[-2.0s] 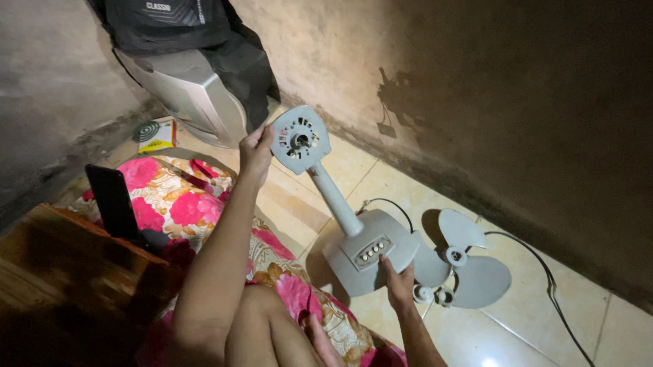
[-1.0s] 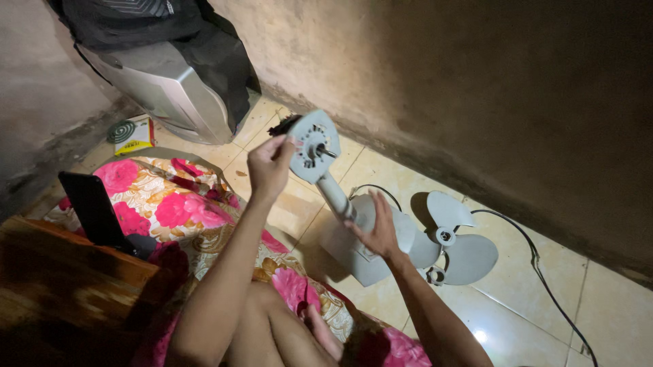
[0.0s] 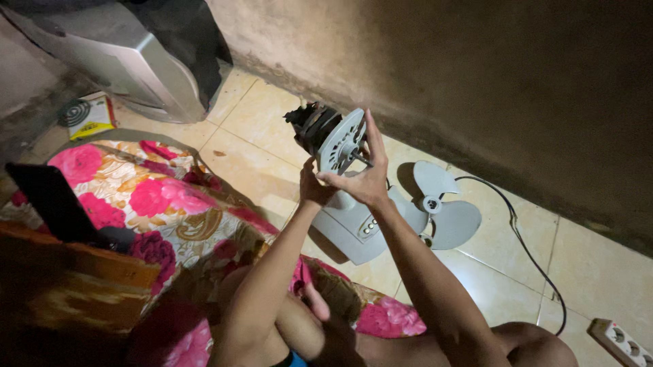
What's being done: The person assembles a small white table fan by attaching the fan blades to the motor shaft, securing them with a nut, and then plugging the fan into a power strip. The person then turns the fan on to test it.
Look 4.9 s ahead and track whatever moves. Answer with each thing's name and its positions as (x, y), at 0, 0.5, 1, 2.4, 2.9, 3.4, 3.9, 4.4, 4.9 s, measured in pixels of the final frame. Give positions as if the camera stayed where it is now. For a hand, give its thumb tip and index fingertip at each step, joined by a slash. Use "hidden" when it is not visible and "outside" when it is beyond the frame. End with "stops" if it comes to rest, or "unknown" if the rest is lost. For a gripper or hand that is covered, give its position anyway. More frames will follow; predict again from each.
white table fan body with exposed motor: (342, 181) (351, 173) (351, 153) (333, 164) stops
left hand: (343, 182)/(309, 156) (326, 148)/(347, 143) (314, 123)/(335, 116) (328, 159)/(322, 147) (331, 163)/(321, 148) (330, 161)/(316, 146) (374, 221)/(352, 198) (403, 259)/(396, 235) (396, 261)/(390, 242)
right hand: (320, 176)/(369, 110) (323, 177)/(386, 120) (329, 170)/(398, 124) (383, 195)/(387, 188) (383, 197)/(385, 188) (393, 201)/(395, 191) (439, 239)/(439, 231) (460, 239)/(462, 233) (434, 241)/(445, 220)

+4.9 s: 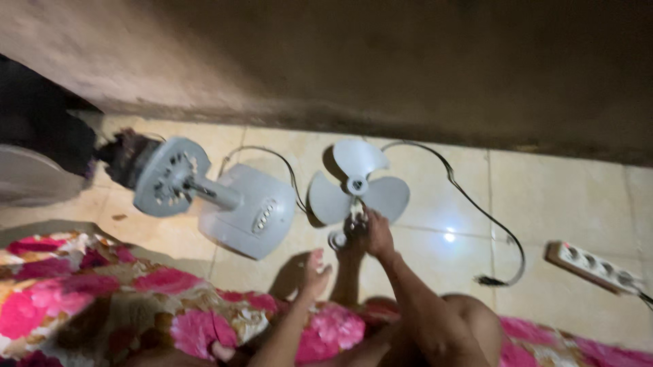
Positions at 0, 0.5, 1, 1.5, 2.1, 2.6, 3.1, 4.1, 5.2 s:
grey plastic ring nut: (356, 224) (355, 228) (360, 215) (353, 217) (321, 244) (316, 245) (321, 242) (308, 246) (306, 251)
left hand: (332, 264)/(323, 246) (334, 267)/(326, 252) (327, 260)/(321, 248) (305, 241)/(304, 217) (281, 276)/(282, 252) (273, 274)/(273, 249) (279, 276)/(282, 246) (287, 271)/(284, 246) (299, 283)/(286, 253)
right hand: (362, 231)/(365, 206) (361, 245)/(356, 218) (360, 217)/(366, 196) (372, 238)/(346, 201) (340, 259)/(315, 233) (334, 257)/(308, 232) (312, 272)/(328, 231) (301, 281)/(318, 232) (290, 283)/(298, 237)

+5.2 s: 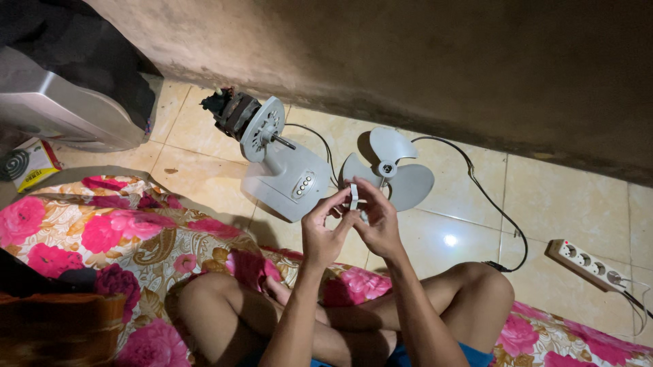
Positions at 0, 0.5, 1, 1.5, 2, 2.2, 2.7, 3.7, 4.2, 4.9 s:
grey plastic ring nut: (353, 197) (353, 193) (339, 171) (292, 142) (279, 135) (277, 137) stops
left hand: (356, 211)/(346, 188) (330, 202)/(326, 188) (281, 190)/(277, 180) (251, 155)/(243, 140) (248, 152)/(246, 144) (249, 152)/(247, 147) (248, 151)/(246, 147) stops
right hand: (345, 214)/(356, 178) (347, 210)/(355, 175) (328, 185)/(341, 157) (282, 158)/(295, 127) (272, 152)/(282, 122) (271, 152)/(284, 123) (276, 136)/(284, 142) (277, 171)/(287, 123) (274, 174)/(285, 130) (278, 175)/(295, 125)

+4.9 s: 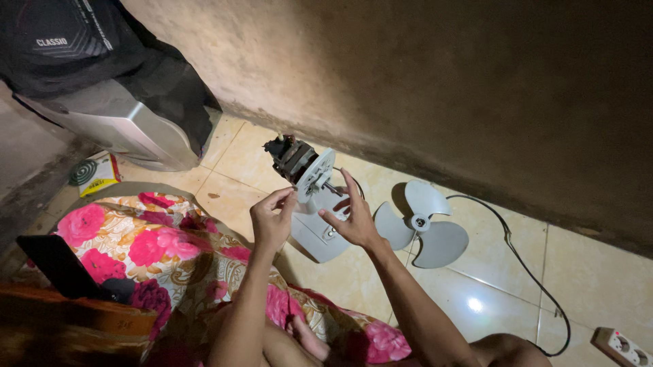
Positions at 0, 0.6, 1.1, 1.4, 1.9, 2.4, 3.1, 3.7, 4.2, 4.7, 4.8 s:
white table fan body with exposed motor: (311, 198) (312, 197) (313, 197) (311, 197) (310, 196) (312, 197) (310, 193) (304, 188) stops
grey plastic ring nut: (321, 180) (321, 180) (320, 180) (318, 181) (317, 180) (318, 181) (315, 175) (304, 164) stops
left hand: (294, 194)/(292, 190) (294, 194)/(292, 190) (294, 194)/(291, 190) (293, 193)/(291, 189) (294, 193)/(291, 189) (295, 195)/(291, 190) (297, 183)/(292, 180) (284, 166)/(282, 168) stops
right hand: (320, 216)/(342, 172) (321, 213)/(340, 168) (320, 213)/(337, 167) (322, 218)/(327, 187) (320, 222)/(327, 185) (320, 216)/(326, 182) (304, 190)/(322, 164) (294, 177)/(317, 148) (297, 163)/(312, 153) stops

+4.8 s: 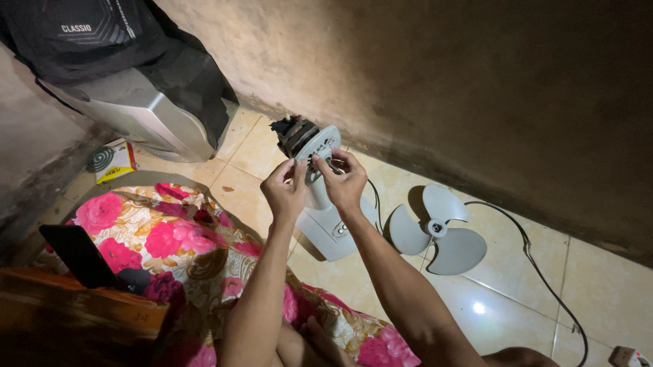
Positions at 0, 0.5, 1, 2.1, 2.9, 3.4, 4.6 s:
grey plastic ring nut: (323, 159) (322, 163) (326, 162) (328, 158) (329, 160) (330, 159) (340, 166)
left hand: (303, 161)/(301, 162) (304, 164)/(301, 165) (308, 166)/(305, 166) (311, 165)/(307, 168) (309, 169)/(307, 169) (310, 169)/(307, 169) (310, 182)/(307, 180)
right hand: (316, 159)/(330, 152) (317, 160)/(332, 153) (319, 162)/(334, 148) (322, 161)/(335, 150) (323, 163)/(335, 154) (324, 162)/(335, 153) (443, 225)/(450, 213)

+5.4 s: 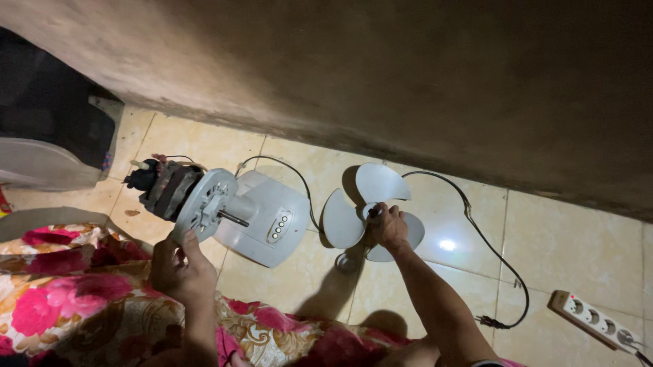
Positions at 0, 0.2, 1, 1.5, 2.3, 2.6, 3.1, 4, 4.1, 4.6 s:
three-blade fan propeller: (372, 213) (373, 213) (366, 220) (339, 242) (297, 240) (284, 231) (273, 226) (257, 232) (257, 233) (251, 229)
left hand: (188, 229)/(186, 234) (189, 231)/(189, 238) (311, 257)/(306, 234) (303, 281)/(305, 268) (180, 268)/(176, 250) (184, 237)/(178, 220) (188, 236)/(181, 222) (188, 242)/(183, 226) stops
right hand: (370, 225)/(378, 205) (373, 226)/(378, 206) (360, 237)/(379, 203) (357, 264)/(366, 218) (298, 253)/(301, 231) (283, 246)/(286, 223) (276, 245)/(282, 221) (255, 248)/(266, 217) (255, 248)/(266, 216) (247, 246)/(258, 212)

